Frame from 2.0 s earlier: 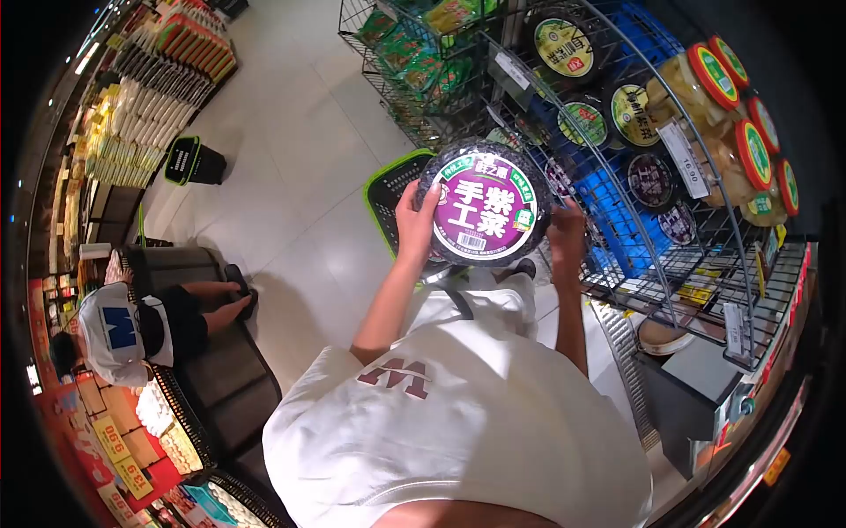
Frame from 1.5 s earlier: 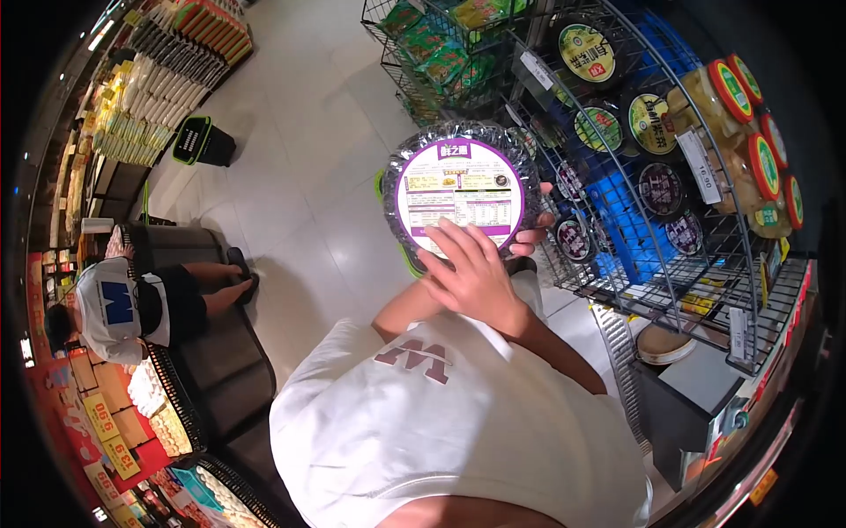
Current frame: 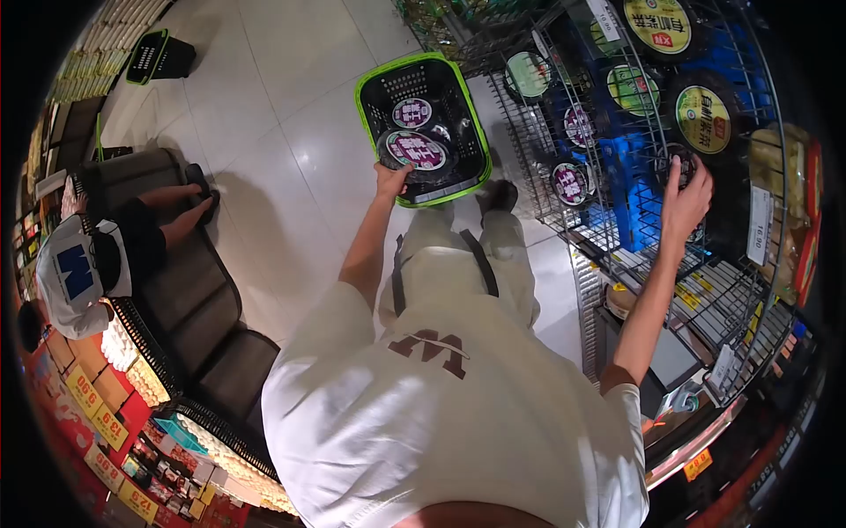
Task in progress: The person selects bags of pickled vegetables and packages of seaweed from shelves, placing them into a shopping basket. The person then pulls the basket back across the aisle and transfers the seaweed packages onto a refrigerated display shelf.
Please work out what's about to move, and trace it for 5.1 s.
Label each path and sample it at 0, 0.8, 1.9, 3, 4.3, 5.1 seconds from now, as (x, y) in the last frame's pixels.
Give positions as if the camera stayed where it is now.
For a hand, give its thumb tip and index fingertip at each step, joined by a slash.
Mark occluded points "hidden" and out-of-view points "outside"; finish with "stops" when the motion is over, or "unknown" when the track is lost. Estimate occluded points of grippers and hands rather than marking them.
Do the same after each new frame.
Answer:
black shopping basket with green rim and handle: (422, 129) (422, 129) (425, 124) (452, 126) (372, 75) outside
left hand: (413, 163)/(389, 164) (434, 172)/(433, 174) (402, 90)/(399, 80) (448, 199)/(430, 200) (442, 233)/(434, 230) (337, 125)/(334, 125)
right hand: (675, 159)/(687, 159) (670, 156)/(670, 166) (673, 166)/(669, 167) (669, 161)/(671, 165) (659, 164)/(667, 163) (498, 124)/(505, 130)

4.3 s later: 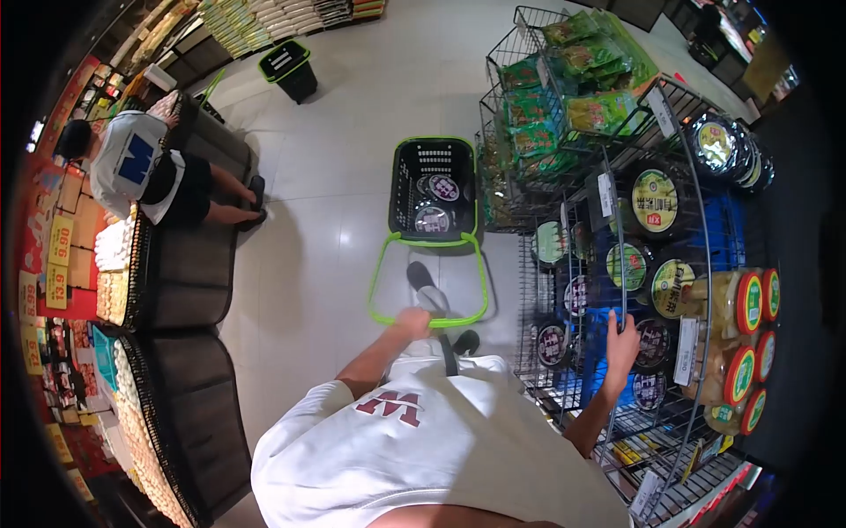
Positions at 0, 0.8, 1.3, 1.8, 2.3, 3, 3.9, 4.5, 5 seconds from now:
black shopping basket with green rim and handle: (434, 193) (413, 102) (421, 65) (437, 36) (456, 8) outside outside (607, 6) (637, 23)
left hand: (428, 330)/(423, 327) (392, 216)/(390, 215) (379, 149)/(377, 150) (380, 94)/(379, 95) (393, 45)/(393, 46) outside outside outside (592, 8)/(591, 8)
right hand: (614, 314)/(625, 318) (505, 266)/(509, 274) (465, 229)/(469, 238) (444, 106)/(449, 114) (446, 62)/(450, 69) (516, 1)/(517, 3) (572, 6)/(576, 11) (579, 11)/(576, 12) (603, 22)/(600, 25)

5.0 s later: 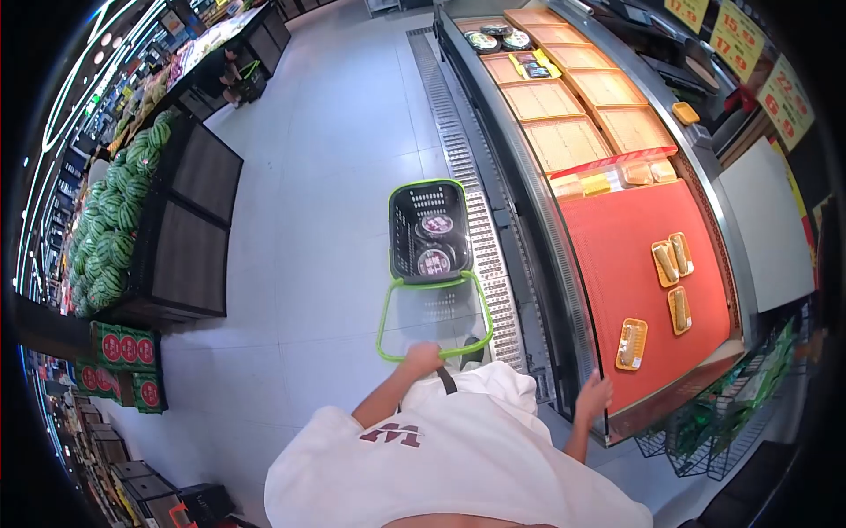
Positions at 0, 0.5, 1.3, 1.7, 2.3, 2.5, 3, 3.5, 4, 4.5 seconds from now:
black shopping basket with green rim and handle: (430, 232) (411, 155) (412, 80) (419, 58) (411, 36) (407, 29) (413, 70) (412, 91) stops
round seaweed pack with purple label: (436, 226) (436, 226) (436, 226) (436, 226) (436, 226) (436, 226) (436, 226) (418, 95) (419, 91) (431, 31)
left hand: (441, 361)/(434, 359) (434, 261)/(428, 262) (422, 131)/(415, 136) (425, 101)/(419, 106) (412, 61)/(408, 65) (407, 44)/(401, 48) (406, 59)/(406, 59) (416, 90)/(414, 91) (414, 83)/(412, 89) (412, 20)/(415, 22)
right hand: (598, 372)/(606, 378) (551, 226)/(565, 223) (512, 130)/(524, 122) (483, 76)/(492, 73) (468, 51)/(475, 45) (459, 39)/(465, 33) (456, 34)/(460, 31) (460, 38)/(462, 37) (457, 37)/(462, 36) (456, 32)/(461, 31)

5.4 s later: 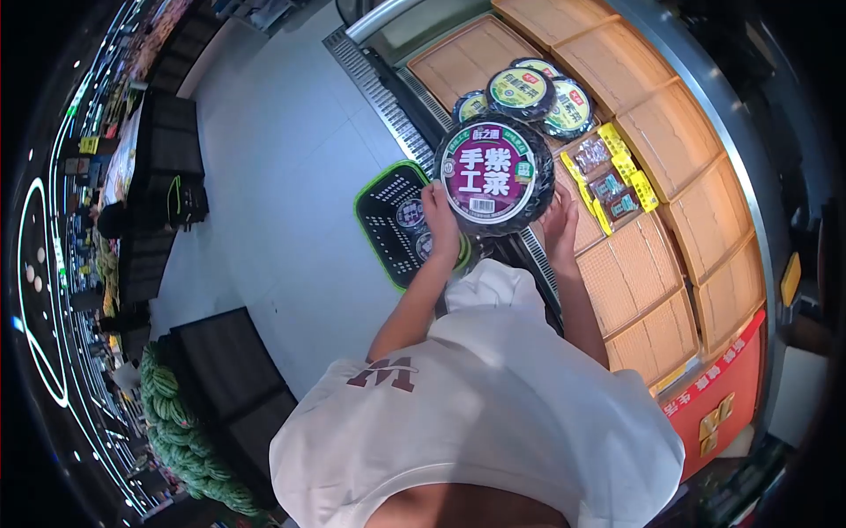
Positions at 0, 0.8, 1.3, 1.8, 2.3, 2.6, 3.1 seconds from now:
round seaweed pack with purple label: (427, 246) (427, 246) (427, 246) (427, 246) (430, 242) (427, 235) (414, 220)
round seaweed pack with purple label: (493, 173) (550, 200) stops
left hand: (441, 183)/(449, 180) (514, 216)/(510, 213) (492, 214)/(492, 209) (426, 266)/(425, 266) (420, 239)/(404, 233) (421, 243)/(414, 237) (387, 238)/(396, 231)
right hand: (561, 196)/(550, 182) (569, 209)/(578, 213) (563, 208)/(570, 213) (456, 169)/(459, 158) (469, 173)/(474, 163) (460, 173)/(465, 163) (451, 164)/(457, 155)

